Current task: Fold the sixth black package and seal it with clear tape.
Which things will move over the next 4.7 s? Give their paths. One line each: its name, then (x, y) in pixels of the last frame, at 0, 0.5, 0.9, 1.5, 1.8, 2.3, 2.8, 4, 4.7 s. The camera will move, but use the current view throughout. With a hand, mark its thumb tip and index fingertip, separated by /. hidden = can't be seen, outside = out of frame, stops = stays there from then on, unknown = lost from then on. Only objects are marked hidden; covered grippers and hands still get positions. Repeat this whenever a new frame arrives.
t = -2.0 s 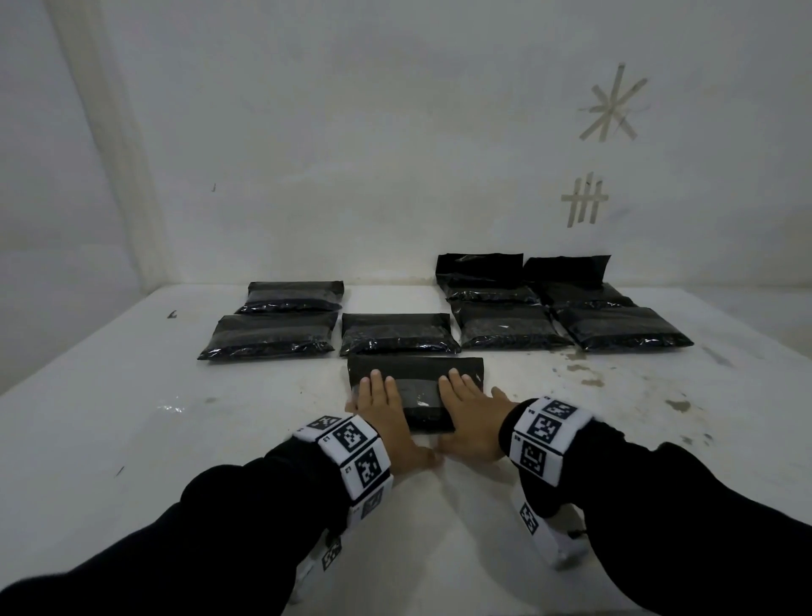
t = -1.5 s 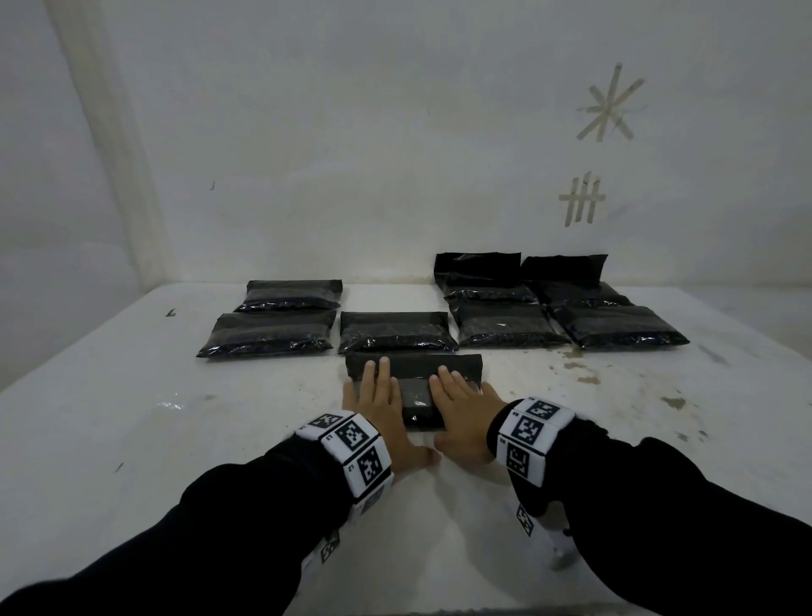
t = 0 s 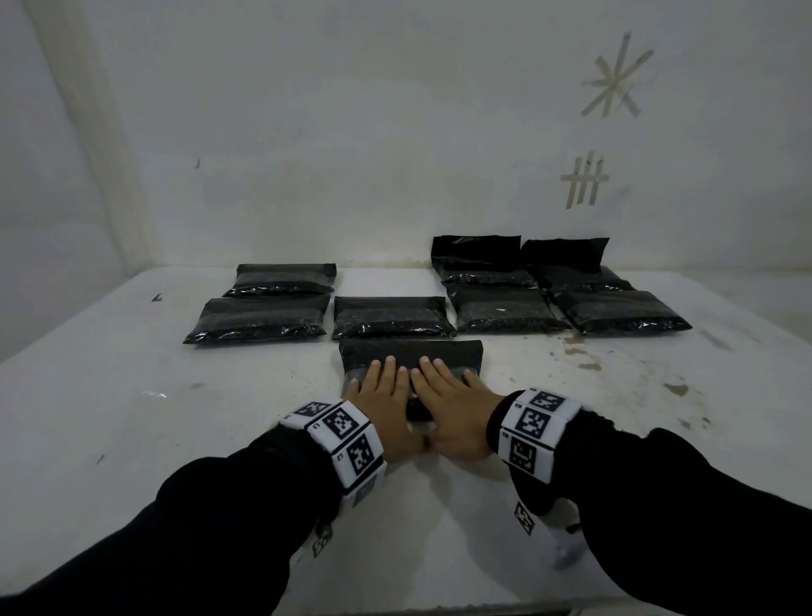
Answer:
left hand: (432, 432)/(405, 360) (430, 438)/(401, 362) (430, 437)/(401, 361) (424, 445)/(387, 363) (419, 444)/(375, 361) (419, 446)/(375, 360) (397, 438)/(366, 362) (390, 450)/(353, 374) (393, 443)/(351, 374)
right hand: (410, 433)/(411, 367) (423, 430)/(416, 363) (433, 427)/(417, 365) (445, 430)/(432, 362) (452, 434)/(435, 364) (452, 429)/(443, 365) (464, 426)/(447, 364) (471, 428)/(472, 375) (467, 422)/(469, 372)

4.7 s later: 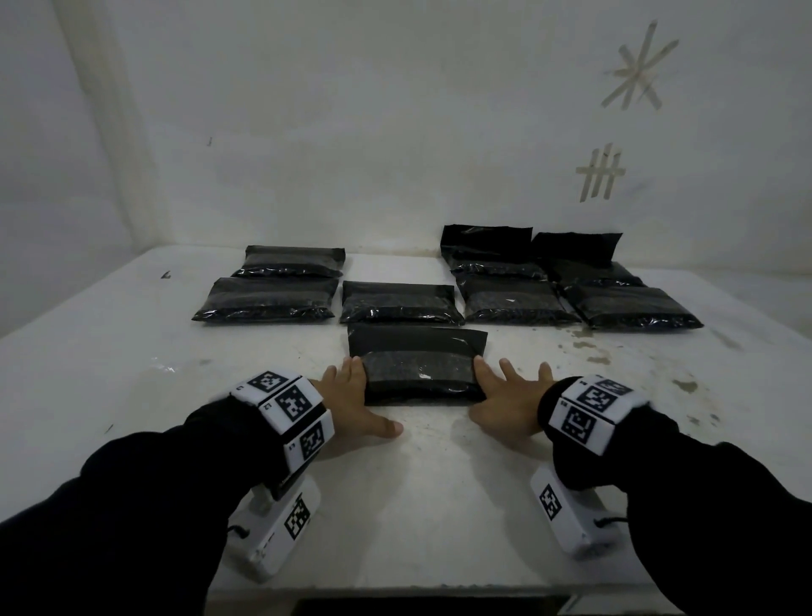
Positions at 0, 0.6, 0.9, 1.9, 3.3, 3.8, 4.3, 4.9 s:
left hand: (399, 426)/(359, 357) (400, 417)/(362, 343) (409, 415)/(367, 344) (410, 392)/(400, 342) (431, 407)/(404, 342) (427, 425)/(395, 347) (421, 428)/(384, 351) (400, 423)/(369, 349)
right hand: (474, 408)/(477, 359) (466, 399)/(467, 333) (449, 393)/(453, 350) (441, 392)/(433, 348) (444, 400)/(429, 350) (450, 398)/(443, 356) (441, 405)/(450, 355) (453, 403)/(450, 357)

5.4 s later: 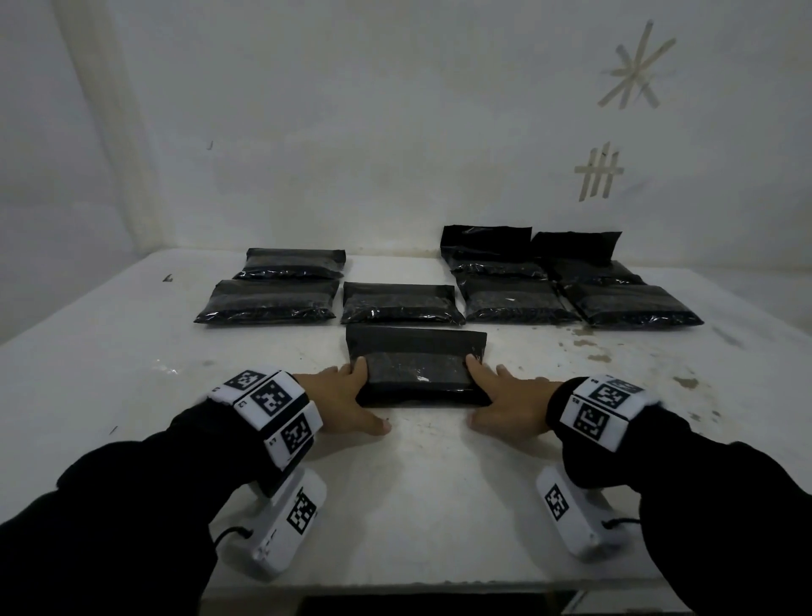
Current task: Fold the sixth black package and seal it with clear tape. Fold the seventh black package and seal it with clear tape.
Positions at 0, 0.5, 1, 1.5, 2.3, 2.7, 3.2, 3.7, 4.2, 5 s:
black plastic package: (416, 366) (416, 367) (416, 367) (419, 363) (430, 276) (409, 234) (394, 242) (392, 259) stops
left hand: (390, 419)/(359, 353) (390, 434)/(356, 359) (395, 434)/(357, 358) (386, 389)/(367, 369) (391, 304)/(373, 261) (380, 260)/(369, 247) (377, 258)/(366, 251) (386, 270)/(367, 267) (454, 243)/(439, 246) (478, 241)/(468, 247)
right hand: (468, 418)/(469, 357) (462, 421)/(469, 359) (456, 421)/(468, 360) (462, 384)/(468, 338) (470, 308)/(475, 264) (446, 265)/(451, 234) (427, 259)/(425, 241) (425, 267)/(425, 262) (507, 246)/(511, 245) (525, 247)/(527, 234)

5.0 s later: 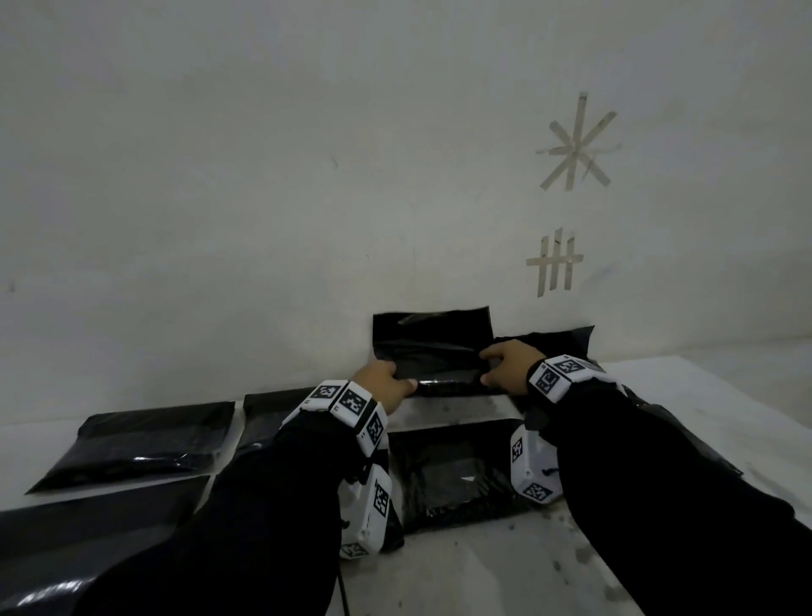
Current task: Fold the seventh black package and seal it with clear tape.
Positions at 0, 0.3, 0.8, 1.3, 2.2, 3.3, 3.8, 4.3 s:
black plastic package: (435, 353) (418, 339) (358, 544) outside (371, 608) (374, 598) (376, 601) (377, 604)
left hand: (414, 379)/(404, 383) (373, 381)/(362, 349) outside outside outside (233, 564)/(243, 562) (226, 567)/(246, 547) (228, 553)/(250, 543)
right hand: (480, 377)/(481, 353) (473, 384)/(485, 337) outside/(455, 544) outside (456, 577)/(464, 592) (453, 532)/(471, 560) (465, 524)/(474, 564) (462, 521)/(465, 560)

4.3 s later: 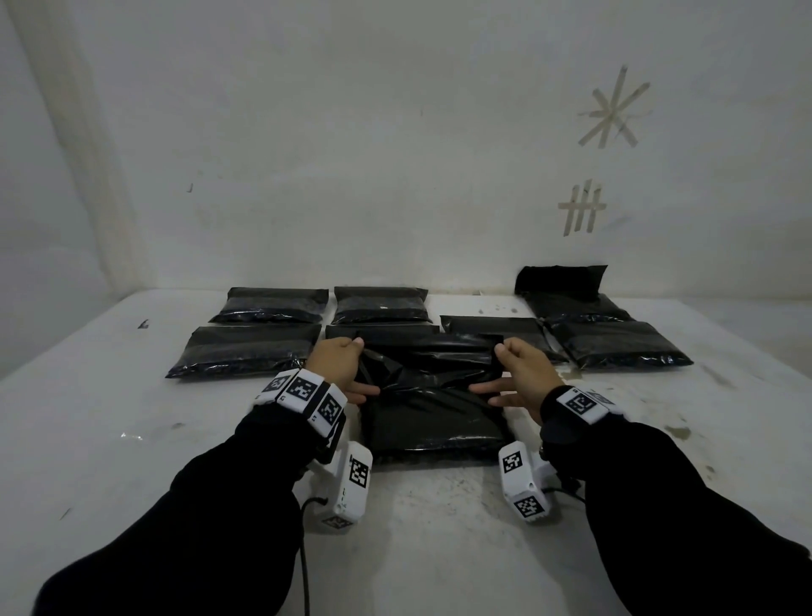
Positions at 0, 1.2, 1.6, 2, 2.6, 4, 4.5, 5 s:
black plastic package: (431, 401) (433, 399) (432, 399) (433, 401) (440, 411) (447, 445) stops
left hand: (362, 337)/(369, 340) (364, 337)/(377, 347) (362, 338)/(371, 345) (360, 346)/(365, 348) (378, 359)/(380, 368) (379, 453)/(380, 440) (387, 450)/(384, 442) (394, 470)/(382, 442)
right hand: (494, 343)/(495, 357) (498, 342)/(495, 356) (500, 346)/(498, 360) (502, 354)/(508, 365) (499, 372)/(499, 375) (508, 445)/(513, 426) (515, 450)/(509, 440) (511, 471)/(511, 449)

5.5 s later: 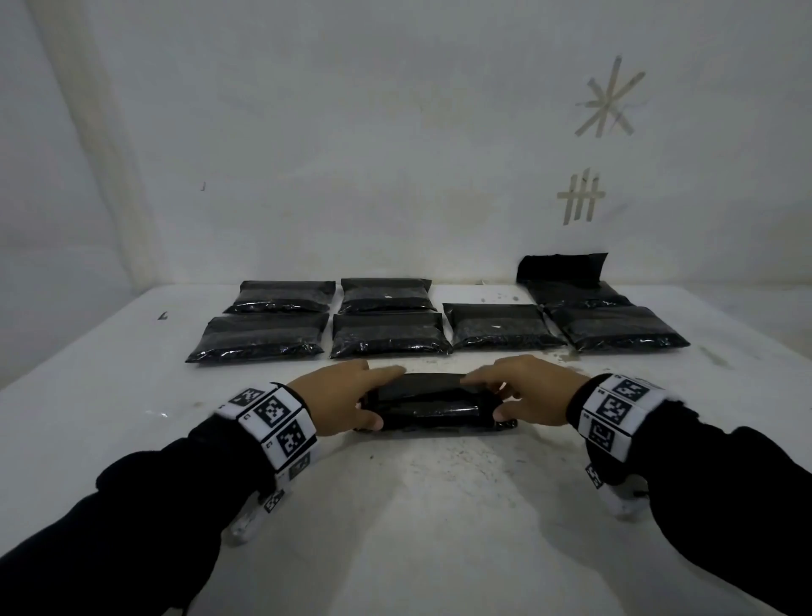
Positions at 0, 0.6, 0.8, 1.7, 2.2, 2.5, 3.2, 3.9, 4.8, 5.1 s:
black plastic package: (435, 401) (434, 405) (436, 405) (424, 405) (409, 405) (381, 401) (354, 399) (354, 400) (364, 404) (364, 404)
strip of clear tape: (156, 413) (156, 413) (156, 413) (156, 413) (156, 413) hidden hidden (170, 453) (355, 359) (359, 354)
left hand: (384, 421)/(402, 372) (388, 419)/(410, 388) (393, 419)/(411, 391) (384, 420)/(423, 399) (386, 414)/(403, 393) (264, 354)/(282, 337) (194, 423)/(221, 394) (202, 385)/(210, 388) (333, 268)/(325, 264) (335, 289)/(324, 289)
right hand: (493, 414)/(460, 379) (489, 415)/(460, 395) (494, 414)/(458, 398) (463, 420)/(420, 394) (459, 413)/(411, 395) (431, 407)/(380, 397) (402, 401)/(353, 394) (406, 406)/(355, 395) (376, 377)/(380, 393) (407, 421)/(412, 416)

